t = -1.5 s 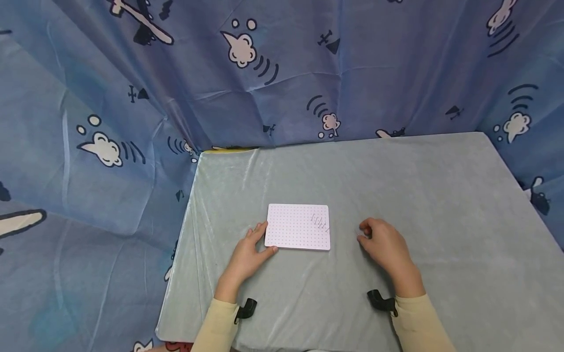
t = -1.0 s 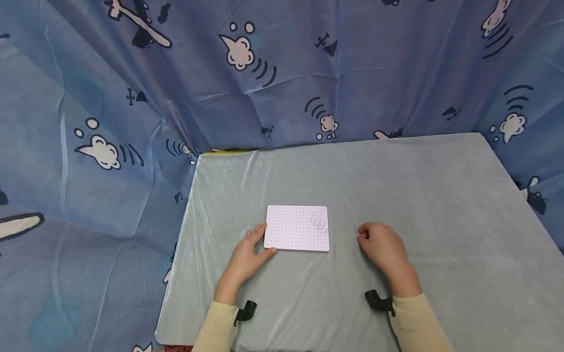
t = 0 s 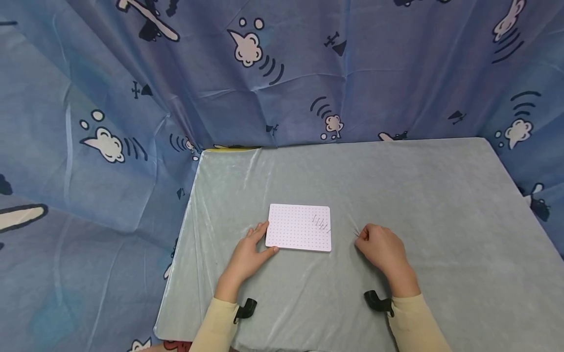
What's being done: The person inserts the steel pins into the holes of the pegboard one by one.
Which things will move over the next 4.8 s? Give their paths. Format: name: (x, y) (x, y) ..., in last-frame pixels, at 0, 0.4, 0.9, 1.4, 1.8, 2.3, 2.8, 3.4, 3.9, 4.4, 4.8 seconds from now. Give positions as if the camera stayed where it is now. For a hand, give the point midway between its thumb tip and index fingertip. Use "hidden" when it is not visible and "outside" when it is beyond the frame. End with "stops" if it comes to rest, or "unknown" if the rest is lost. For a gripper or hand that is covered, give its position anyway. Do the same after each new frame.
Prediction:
thin steel pin: (357, 234) (357, 234) (344, 225) (333, 230) (330, 232) stops
right hand: (373, 241) (374, 235) (355, 224) (344, 232) (343, 235) (342, 236) (350, 233) (367, 233) (368, 239) (370, 240) (373, 234)

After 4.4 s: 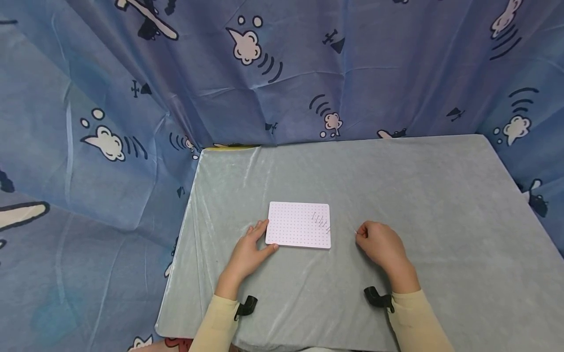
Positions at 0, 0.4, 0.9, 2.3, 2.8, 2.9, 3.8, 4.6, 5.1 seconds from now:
thin steel pin: hidden (357, 235) (343, 229) (328, 234) stops
right hand: (370, 237) (372, 231) (356, 228) (340, 236) (342, 236) (345, 235) (366, 233) (371, 237) (367, 230)

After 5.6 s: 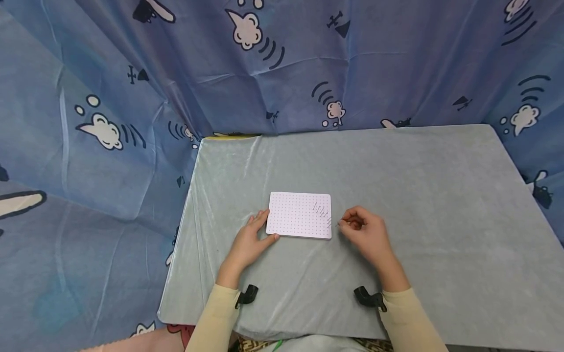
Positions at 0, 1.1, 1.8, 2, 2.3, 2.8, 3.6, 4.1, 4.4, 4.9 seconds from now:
thin steel pin: (340, 223) (326, 230) stops
thin steel pin: hidden hidden hidden hidden hidden hidden (359, 227) (354, 229) (348, 224) (336, 226)
right hand: (351, 221) (337, 232) (340, 232) (350, 229) (361, 223) (370, 224) (371, 228) (368, 228) (361, 225) (348, 226)

